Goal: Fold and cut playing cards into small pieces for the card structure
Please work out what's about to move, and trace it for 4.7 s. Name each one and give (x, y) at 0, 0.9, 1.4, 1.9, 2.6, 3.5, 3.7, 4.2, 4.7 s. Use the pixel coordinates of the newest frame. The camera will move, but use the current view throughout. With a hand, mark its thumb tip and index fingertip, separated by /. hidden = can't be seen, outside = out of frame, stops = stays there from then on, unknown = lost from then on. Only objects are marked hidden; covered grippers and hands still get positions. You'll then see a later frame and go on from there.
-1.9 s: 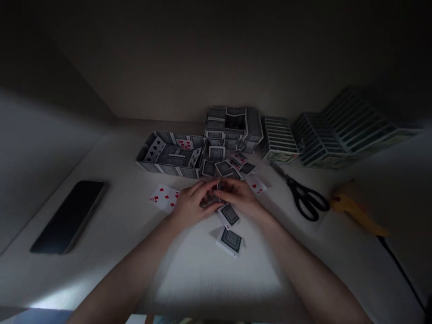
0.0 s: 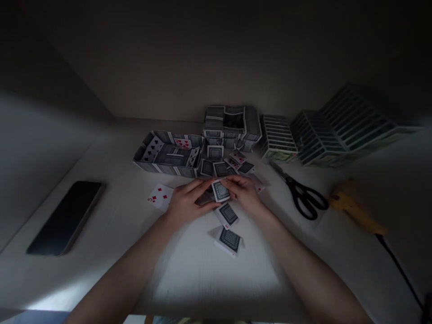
right hand: (223, 181)/(221, 183) (224, 180)/(224, 186) (223, 181)/(223, 189) (223, 180)/(224, 191) (223, 180)/(228, 196) (221, 181)/(228, 199) (221, 181)/(229, 198) (222, 182)/(227, 200) (222, 182)/(232, 200)

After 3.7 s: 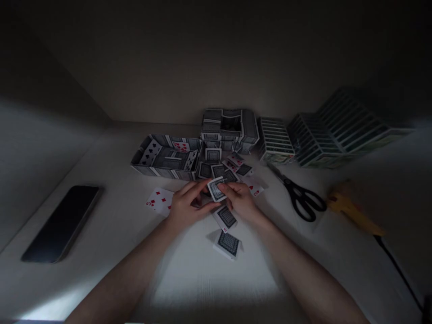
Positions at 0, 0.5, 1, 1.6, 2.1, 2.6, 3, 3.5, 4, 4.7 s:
folded playing card with dark patterned back: (217, 189) (217, 187) (217, 187) (216, 186) (216, 184) (215, 186) (214, 188) (208, 190) (211, 197) (210, 197)
left hand: (218, 205)/(212, 181) (218, 203)/(212, 181) (217, 203)/(211, 181) (216, 201)/(210, 179) (216, 200)/(208, 177) (206, 191)/(205, 193) (207, 193)/(206, 198) (204, 185)/(203, 194) (208, 191)/(208, 195) (208, 189)/(200, 201)
right hand: (219, 184)/(227, 201) (220, 185)/(225, 203) (220, 186)/(230, 203) (221, 184)/(230, 203) (226, 179)/(223, 177) (216, 190)/(219, 194) (219, 185)/(223, 197) (211, 197)/(217, 206) (215, 193)/(216, 199) (214, 194)/(211, 197)

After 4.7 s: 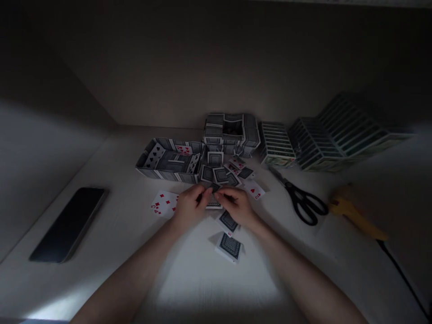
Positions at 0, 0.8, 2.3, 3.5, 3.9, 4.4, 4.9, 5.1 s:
right hand: (217, 196)/(213, 200) (217, 196)/(212, 199) (220, 190)/(217, 191) (217, 196)/(218, 201) stops

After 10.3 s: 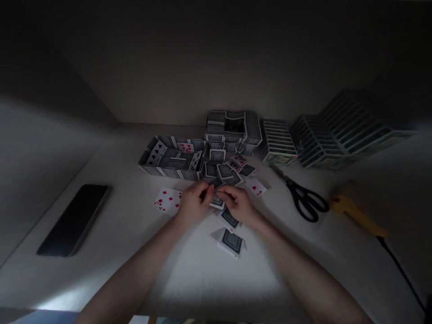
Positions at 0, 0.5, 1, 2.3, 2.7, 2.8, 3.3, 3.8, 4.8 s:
folded playing card with dark patterned back: (217, 200) (215, 199) (216, 186) stops
five of diamonds playing card: (169, 200) (169, 200) (169, 200) (174, 195) (175, 191) (177, 190) (208, 195) (206, 198) (245, 170)
left hand: (213, 189)/(209, 197) (208, 184)/(203, 200) (205, 189)/(201, 203) (183, 206)/(186, 191) (185, 204)/(194, 193) (187, 201)/(197, 192) (199, 196)/(203, 194) (201, 188)/(196, 184) (235, 249)/(237, 223)
right hand: (219, 195)/(214, 197) (218, 191)/(217, 197) (229, 179)/(232, 168) (217, 190)/(222, 200) (216, 191)/(221, 201) (217, 192)/(219, 198) (209, 211)/(210, 183) (208, 212)/(208, 180) (239, 176)/(238, 172)

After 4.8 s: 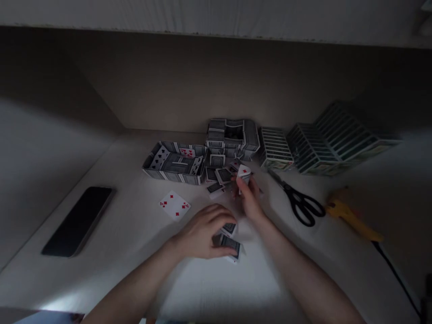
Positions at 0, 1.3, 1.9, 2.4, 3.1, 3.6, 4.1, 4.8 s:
five of diamonds playing card: (244, 175) (224, 186) (214, 192) (214, 191) (213, 197) (214, 197) (216, 192) (216, 192)
left hand: (233, 250)/(236, 225) (216, 212)/(211, 181) (217, 205)/(206, 180) (214, 202)/(210, 187) (211, 196)/(211, 190) (212, 193)/(211, 190) stops
right hand: (238, 180)/(237, 177) (235, 183)/(217, 188) (218, 199)/(211, 192) (217, 199)/(213, 203) (212, 201)/(211, 202) (213, 199)/(212, 200) (221, 189)/(222, 192) (217, 194)/(216, 184)

